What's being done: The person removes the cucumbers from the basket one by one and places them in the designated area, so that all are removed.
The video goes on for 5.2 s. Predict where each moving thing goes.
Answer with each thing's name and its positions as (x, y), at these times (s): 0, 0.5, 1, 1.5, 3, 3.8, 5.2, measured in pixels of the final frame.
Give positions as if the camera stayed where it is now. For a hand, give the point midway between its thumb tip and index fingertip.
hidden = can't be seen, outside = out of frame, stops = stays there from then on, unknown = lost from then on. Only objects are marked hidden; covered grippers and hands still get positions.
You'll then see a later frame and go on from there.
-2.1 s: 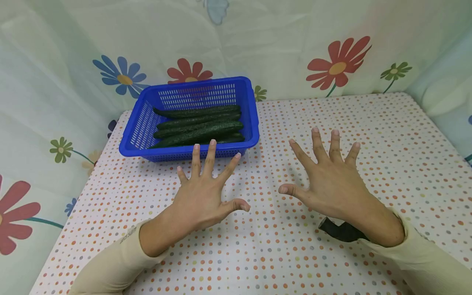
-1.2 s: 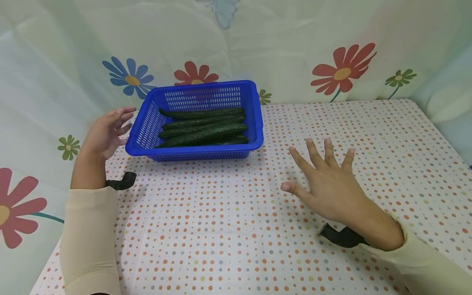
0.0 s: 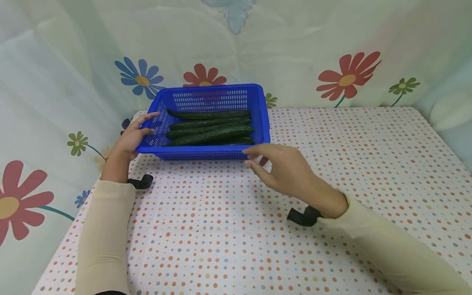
right hand: (255, 160) (228, 130) (229, 134) (228, 135) (229, 136) (231, 139) (228, 134)

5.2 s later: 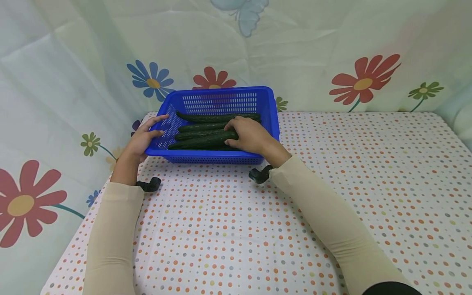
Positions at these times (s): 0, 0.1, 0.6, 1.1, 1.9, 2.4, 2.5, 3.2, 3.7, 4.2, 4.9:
dark green cucumber: (213, 141) (213, 141) (213, 140) (213, 139) (212, 139) (211, 137) (210, 137) (213, 122) (239, 101) (279, 85) (304, 86)
right hand: (235, 137) (235, 137) (234, 138) (233, 137) (232, 137) (232, 135) (233, 135) (247, 121) (274, 104) (315, 88) (343, 86)

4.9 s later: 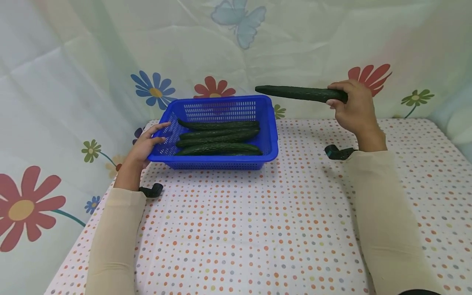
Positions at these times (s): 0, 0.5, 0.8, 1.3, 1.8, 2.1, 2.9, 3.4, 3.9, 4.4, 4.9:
dark green cucumber: (302, 93) (320, 105) (317, 117) (315, 122) (315, 125) (316, 124) (321, 126) stops
right hand: (339, 94) (355, 103) (347, 113) (342, 120) (342, 124) (341, 123) (289, 108) (237, 149) (234, 153) (236, 156) (236, 156)

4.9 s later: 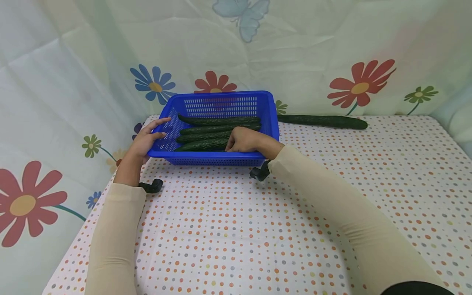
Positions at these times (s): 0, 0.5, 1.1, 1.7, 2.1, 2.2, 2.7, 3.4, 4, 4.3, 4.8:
dark green cucumber: hidden hidden hidden (216, 150) (216, 150) (216, 150) (213, 150) (207, 146) (202, 128) (202, 123) (220, 123)
right hand: (236, 153) (236, 153) (236, 151) (235, 152) (235, 151) (235, 151) (234, 150) (228, 144) (228, 131) (231, 127) (253, 129)

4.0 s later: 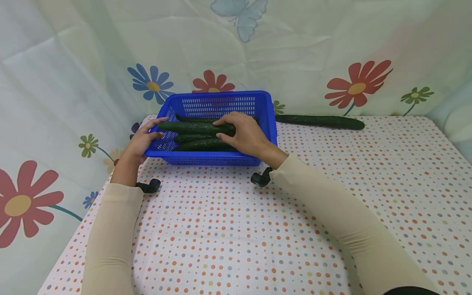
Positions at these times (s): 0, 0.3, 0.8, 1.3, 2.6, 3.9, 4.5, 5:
dark green cucumber: (200, 128) (199, 123) (217, 123) (252, 128) (316, 117) (315, 124) stops
right hand: (226, 131) (229, 127) (251, 129) (284, 133) (346, 118) (335, 127) stops

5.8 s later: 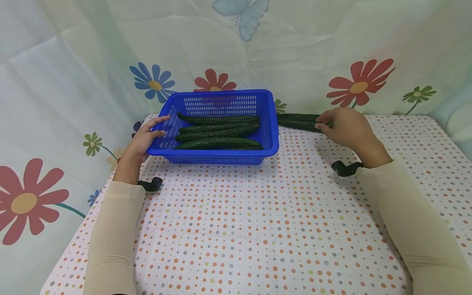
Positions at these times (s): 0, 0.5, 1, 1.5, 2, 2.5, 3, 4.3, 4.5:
right hand: (329, 126) (309, 133) (279, 144) (242, 144) (232, 147) (236, 150) (238, 151) (230, 143) (229, 143)

